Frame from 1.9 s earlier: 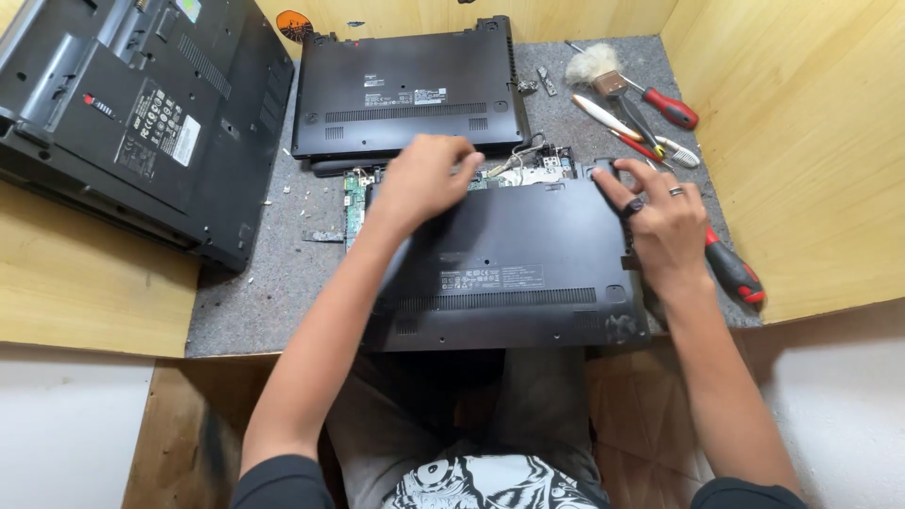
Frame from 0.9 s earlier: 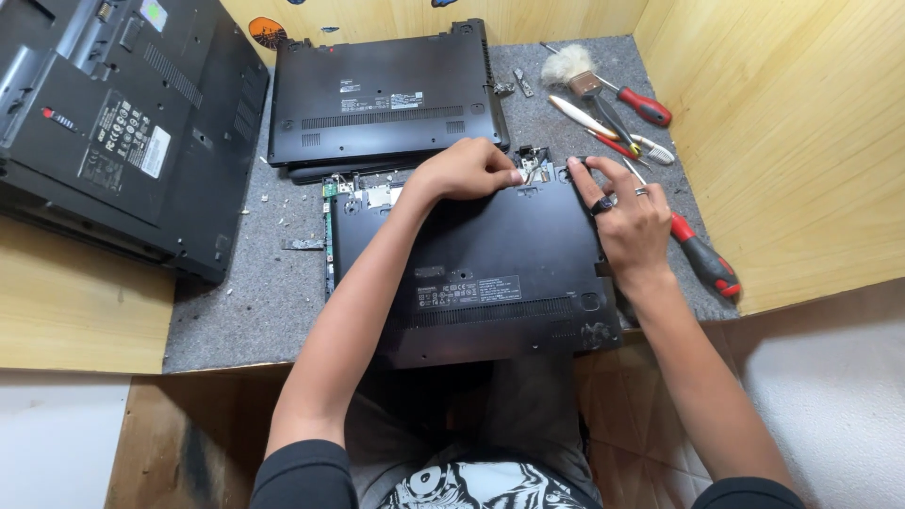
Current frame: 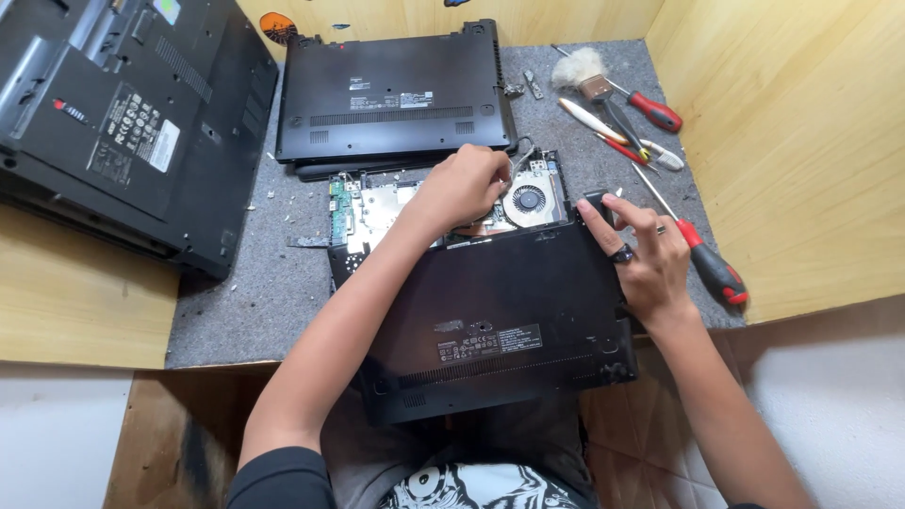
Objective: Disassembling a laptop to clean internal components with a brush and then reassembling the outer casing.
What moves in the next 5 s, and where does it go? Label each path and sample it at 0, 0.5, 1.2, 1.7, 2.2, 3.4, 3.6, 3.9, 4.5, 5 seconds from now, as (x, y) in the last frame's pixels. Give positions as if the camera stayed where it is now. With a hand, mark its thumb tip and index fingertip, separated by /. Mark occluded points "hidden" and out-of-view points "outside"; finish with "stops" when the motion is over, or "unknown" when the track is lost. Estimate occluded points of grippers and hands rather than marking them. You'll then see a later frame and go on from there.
black laptop bottom cover: (488, 318) (492, 279) (469, 243) (457, 241) (454, 236) (440, 220) (425, 241) (429, 247) (442, 251) (443, 237)
laptop body with motherboard and fan: (452, 233) (452, 233) (452, 233) hidden hidden (441, 162) (431, 189) (437, 203) (446, 205) (448, 185)
left hand: (502, 187)/(503, 181) (495, 157)/(496, 144) (514, 163)/(502, 167) (382, 265)/(333, 234) (362, 258)/(335, 226) (212, 162)/(255, 187) (176, 201)/(254, 215) (181, 212)/(266, 219) (236, 248)/(288, 246) (237, 225)/(286, 239)
right hand: (595, 245)/(575, 203) (622, 202)/(603, 165) (584, 180)/(555, 145) (602, 196)/(571, 142) (565, 239)/(582, 223) (669, 142)/(661, 125) (676, 172)/(607, 123) (703, 149)/(620, 170) (715, 172)/(629, 173) (679, 185)/(605, 209)

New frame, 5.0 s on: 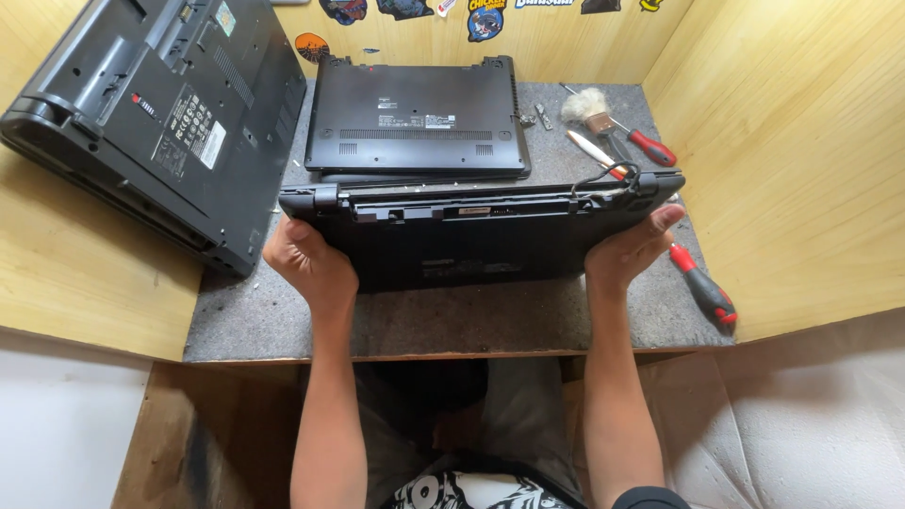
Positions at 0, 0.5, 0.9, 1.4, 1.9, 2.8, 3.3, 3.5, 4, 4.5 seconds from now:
black laptop bottom cover: (474, 249) (471, 229) (483, 277) (490, 291) (488, 281) (484, 249) (477, 241) (473, 231) (474, 255) (475, 264)
laptop body with motherboard and fan: (478, 202) (479, 174) (495, 249) (498, 274) (492, 263) (492, 204) (488, 190) (483, 177) (478, 213) (481, 235)
left hand: (287, 226)/(322, 244) (354, 239)/(339, 230) (345, 289)/(335, 253) (295, 291)/(303, 277) (291, 289)/(304, 255) (400, 280)/(341, 249) (433, 289)/(298, 243) (425, 287)/(302, 235) (421, 292)/(326, 274) (241, 267)/(316, 238)
right hand: (687, 215)/(617, 233) (659, 217)/(607, 224) (611, 268)/(616, 264) (616, 281)/(632, 262) (571, 290)/(583, 273) (535, 281)/(617, 235) (516, 272)/(610, 230) (511, 273)/(613, 224) (728, 195)/(637, 177) (709, 187)/(670, 204)

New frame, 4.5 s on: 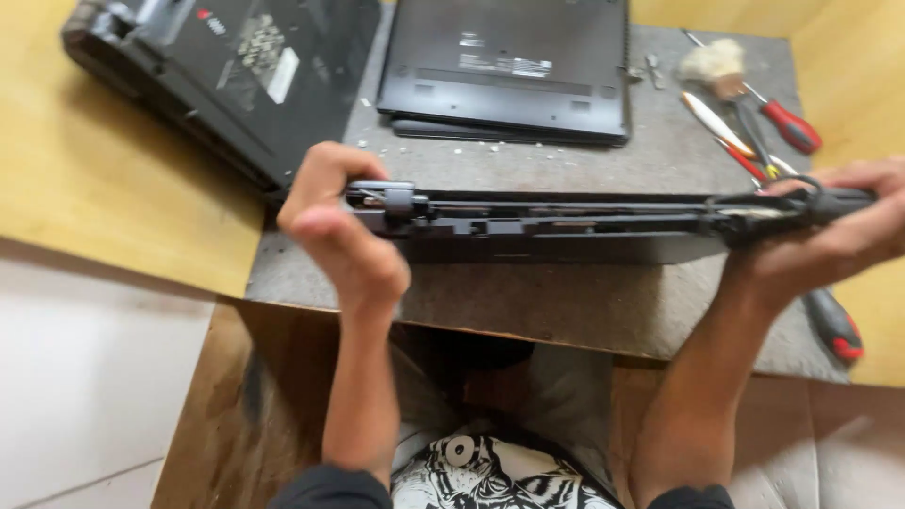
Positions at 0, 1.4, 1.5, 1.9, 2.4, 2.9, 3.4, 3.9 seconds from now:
black laptop bottom cover: (566, 246) (550, 178) (555, 169) (537, 182) (521, 253) stops
laptop body with motherboard and fan: (573, 209) (557, 94) (561, 81) hidden hidden hidden hidden hidden
left hand: (308, 226)/(387, 192) (376, 125)/(390, 143) (382, 123)/(395, 147) (395, 106)/(407, 140) (408, 173)/(392, 192) (422, 183)/(395, 176) (423, 265)/(379, 227) (420, 247)/(374, 234)
right hand: (899, 185)/(827, 199) (787, 141)/(729, 162) (775, 124)/(736, 175) (702, 124)/(697, 166) (639, 203)/(668, 234) (632, 189)/(665, 208) (620, 242)/(665, 200) (622, 270)/(666, 237)

